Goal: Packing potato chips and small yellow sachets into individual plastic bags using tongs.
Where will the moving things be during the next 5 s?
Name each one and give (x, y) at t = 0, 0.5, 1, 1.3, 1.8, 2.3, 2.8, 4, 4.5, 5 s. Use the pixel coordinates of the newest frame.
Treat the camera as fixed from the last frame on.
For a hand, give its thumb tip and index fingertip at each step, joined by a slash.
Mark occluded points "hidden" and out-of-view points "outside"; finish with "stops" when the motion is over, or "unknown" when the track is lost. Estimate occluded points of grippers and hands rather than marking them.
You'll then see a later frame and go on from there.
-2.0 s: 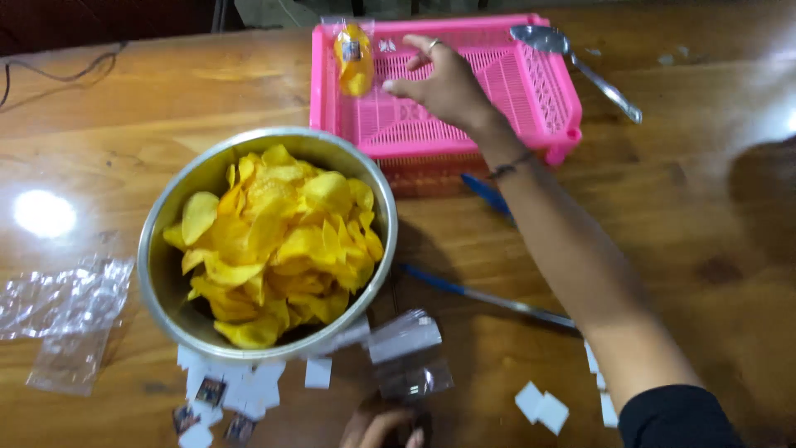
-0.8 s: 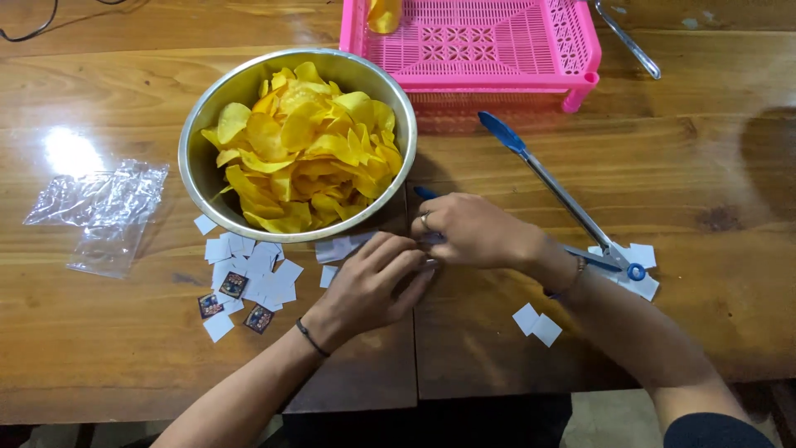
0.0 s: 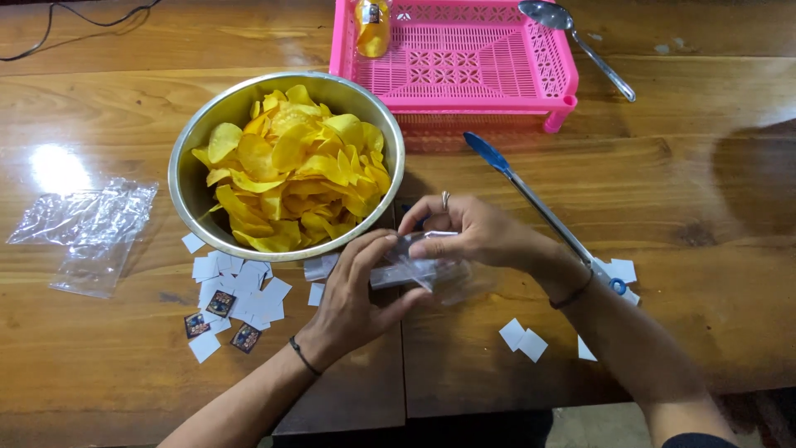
small clear plastic bag: (429, 268) (445, 242) (457, 227) (446, 226) (445, 227) (441, 224) (437, 243) (441, 284) (402, 294) (390, 280)
left hand: (427, 291)/(395, 235) (387, 259)/(391, 250) (385, 259)/(390, 249) (374, 254)/(382, 243) (374, 256)/(379, 244) (370, 256)/(375, 245) (388, 264)/(384, 253) (339, 279)/(381, 246) (402, 334)/(451, 280) (415, 309)/(432, 251)
right hand: (408, 254)/(399, 231) (468, 226)/(456, 221) (476, 213)/(465, 191) (490, 200)/(483, 181) (491, 193)/(486, 178) (487, 192)/(485, 180) (470, 208)/(467, 200) (494, 216)/(483, 205) (427, 267)/(406, 247) (429, 244)/(428, 237)

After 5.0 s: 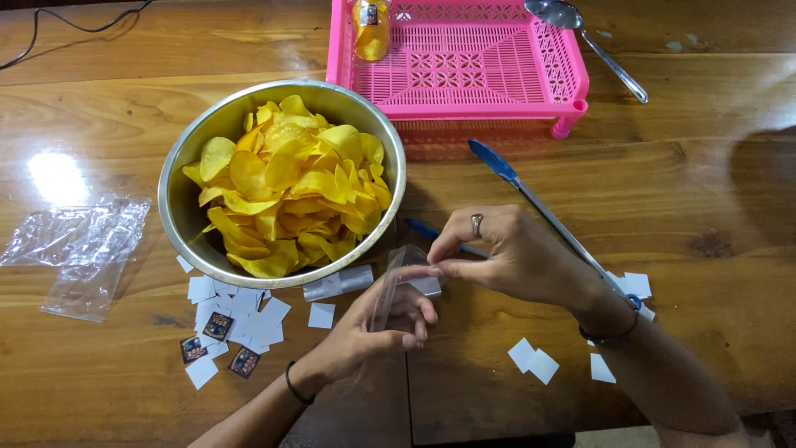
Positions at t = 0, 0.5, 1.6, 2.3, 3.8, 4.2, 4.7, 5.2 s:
blue-tipped metal tongs: (553, 224) (553, 224) (553, 224) (529, 238) (462, 198) (477, 167) (570, 213) (585, 220)
small clear plastic bag: (392, 305) (399, 293) (412, 312) (415, 279) (424, 288) (404, 274) (405, 275) (412, 279)
yellow potato chip: hidden hidden hidden hidden hidden (361, 150) (438, 230) (451, 240)
left hand: (419, 339)/(436, 274) (405, 331)/(426, 275) (432, 356)/(437, 301) (420, 322)/(422, 274) (423, 327)/(424, 277) (411, 313)/(412, 269) (410, 303)/(397, 260) (413, 309)/(393, 254)
right hand: (433, 271)/(431, 264) (437, 271)/(438, 263) (454, 336)/(436, 329) (487, 272)/(499, 169) (417, 212)/(403, 167) (495, 189)/(467, 155) (589, 222)/(547, 196) (600, 231)/(557, 207)

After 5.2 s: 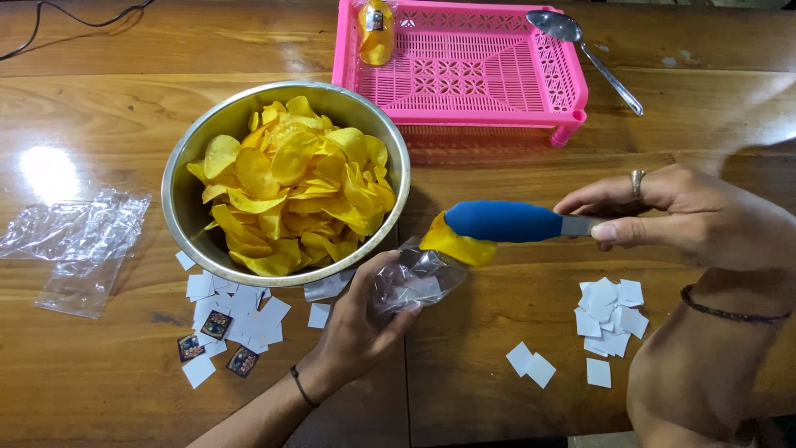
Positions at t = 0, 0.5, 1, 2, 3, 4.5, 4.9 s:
blue-tipped metal tongs: (585, 225) (583, 250) (571, 250) (544, 206) (445, 251) (429, 227) (472, 187)
small clear plastic bag: (414, 280) (406, 294) (410, 297) (374, 305) (371, 305) (398, 311) (421, 293)
yellow potato chip: (453, 243) (441, 281) (444, 297) (389, 282) (378, 285) (401, 314) (398, 313)
left hand: (415, 310)/(397, 255) (414, 318)/(403, 257) (422, 315)/(408, 261) (398, 301)/(405, 296) (387, 300)/(404, 288) (415, 341)/(405, 270) (428, 338)/(407, 262)
right hand: (599, 236)/(557, 213) (581, 262)/(540, 240) (572, 264)/(537, 246) (556, 221)/(508, 183) (404, 305)/(410, 292) (399, 282)/(417, 266) (423, 247)/(436, 225)

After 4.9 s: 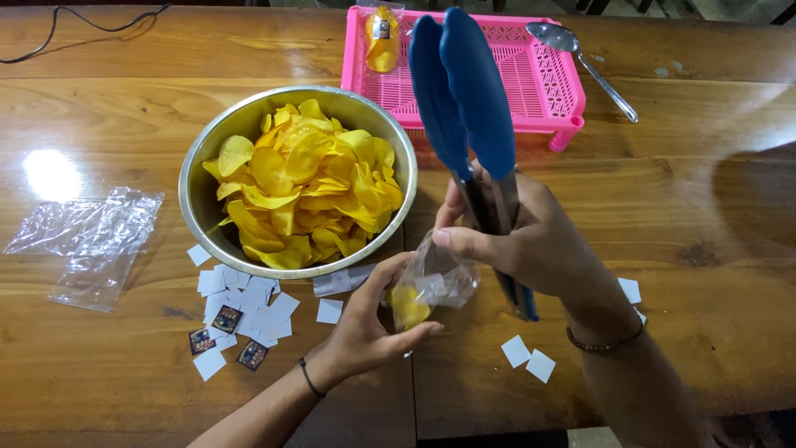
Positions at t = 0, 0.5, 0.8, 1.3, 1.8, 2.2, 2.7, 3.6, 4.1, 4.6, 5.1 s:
blue-tipped metal tongs: (483, 180) (466, 198) (465, 223) (477, 237) (508, 213) (532, 229) (507, 187) (539, 191) (538, 183) (605, 219) (616, 246)
small clear plastic bag: (432, 284) (425, 284) (418, 273) (415, 274) (428, 263) (423, 266) (421, 260) (422, 260) (421, 258) (425, 255) (426, 252)
yellow potato chip: (408, 305) (391, 294) (394, 294) (395, 294) (399, 299) (397, 299) (393, 295) stops
yellow potato chip: hidden hidden hidden hidden hidden hidden hidden hidden (378, 141) (463, 188) (468, 222)
left hand: (437, 329)/(417, 256) (411, 305)/(395, 244) (422, 302)/(396, 245) (422, 306)/(401, 246) (426, 307)/(409, 252) (422, 311)/(407, 255) (419, 306)/(400, 255) (420, 304)/(404, 254) (416, 301)/(395, 255) stops
right hand: (436, 238)/(448, 218) (449, 248)/(450, 236) (443, 289)/(451, 249) (452, 297)/(459, 260) (433, 222)/(456, 165) (428, 229)/(443, 182) (439, 199)/(452, 153) (452, 196)/(473, 149) (462, 182)/(478, 142) (577, 231)/(592, 193) (581, 262)/(609, 216)

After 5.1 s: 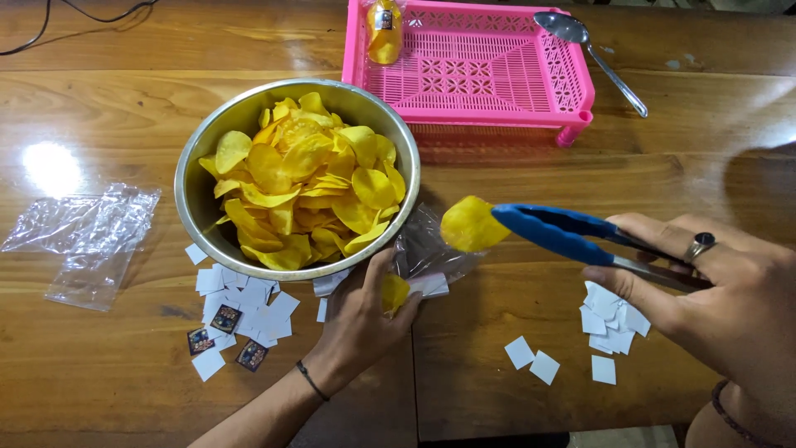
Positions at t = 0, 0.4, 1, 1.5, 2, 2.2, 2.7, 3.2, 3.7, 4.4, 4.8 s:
blue-tipped metal tongs: (628, 251) (621, 269) (610, 224) (618, 188) (595, 175) (591, 171) (467, 182) (450, 179) (590, 241) (581, 256) (599, 258)
small clear plastic bag: (429, 253) (430, 267) (397, 292) (406, 301) (415, 316) (414, 314) (430, 309) (427, 305) (421, 295) (418, 280) (421, 279)
yellow potato chip: (474, 224) (450, 258) (397, 299) hidden hidden hidden hidden hidden hidden hidden hidden
yellow potato chip: hidden hidden hidden hidden hidden hidden hidden hidden (468, 190) (440, 257) (426, 284)
left hand: (418, 302)/(398, 251) (421, 305)/(407, 250) (433, 326)/(419, 264) (445, 345)/(425, 286) (449, 355)/(425, 294) (449, 346)/(426, 278) (445, 342)/(440, 279) (441, 344)/(428, 306) (439, 322)/(423, 263) (432, 310)/(402, 250) (423, 312)/(401, 247)
right hand: (591, 267)/(622, 220) (573, 284)/(580, 233) (578, 250)/(588, 184) (577, 239)/(601, 154) (529, 239)/(566, 171) (541, 232)/(556, 171) (441, 208)/(412, 166) (409, 193)/(397, 173) (585, 270)/(595, 232) (583, 287)/(571, 241) (585, 286)/(566, 243)

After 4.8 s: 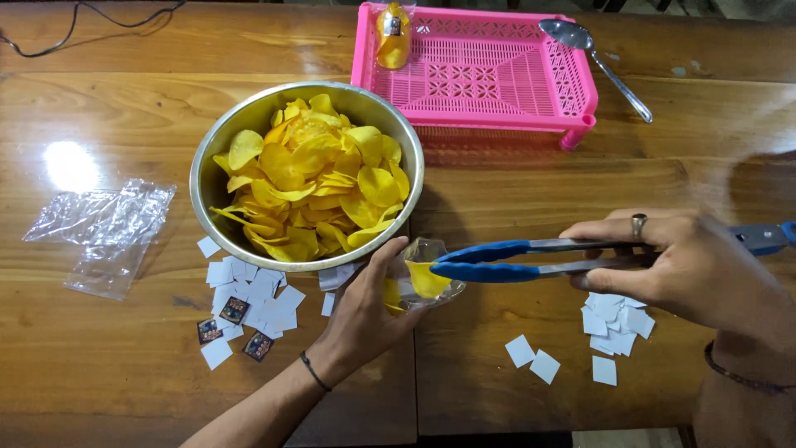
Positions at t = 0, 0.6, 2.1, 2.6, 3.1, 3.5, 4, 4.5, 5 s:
blue-tipped metal tongs: (597, 255) (526, 193) (474, 171) (470, 202) (484, 184) (495, 180) (510, 167) (472, 182) (491, 172)
small clear plastic bag: (423, 274) (404, 278) (424, 275) (423, 291) (446, 310) (445, 336) (438, 310) (440, 289) (443, 291)
yellow potato chip: (428, 279) (406, 288) (413, 284) (420, 293) hidden hidden hidden hidden hidden
left hand: (424, 306)/(404, 241) (430, 307)/(407, 251) (436, 308)/(414, 258) (439, 320)/(413, 262) (449, 360)/(450, 278) (441, 406)/(486, 330) (447, 377)/(461, 330) (422, 310)/(417, 262) (431, 306)/(421, 266)
right hand: (583, 282)/(565, 240) (545, 230)/(530, 193) (450, 227)/(450, 231) (447, 260)/(448, 258) (450, 269)/(455, 240) (456, 281)/(453, 241) (465, 256)/(458, 229) (460, 256)/(471, 258) (502, 213)/(491, 166)

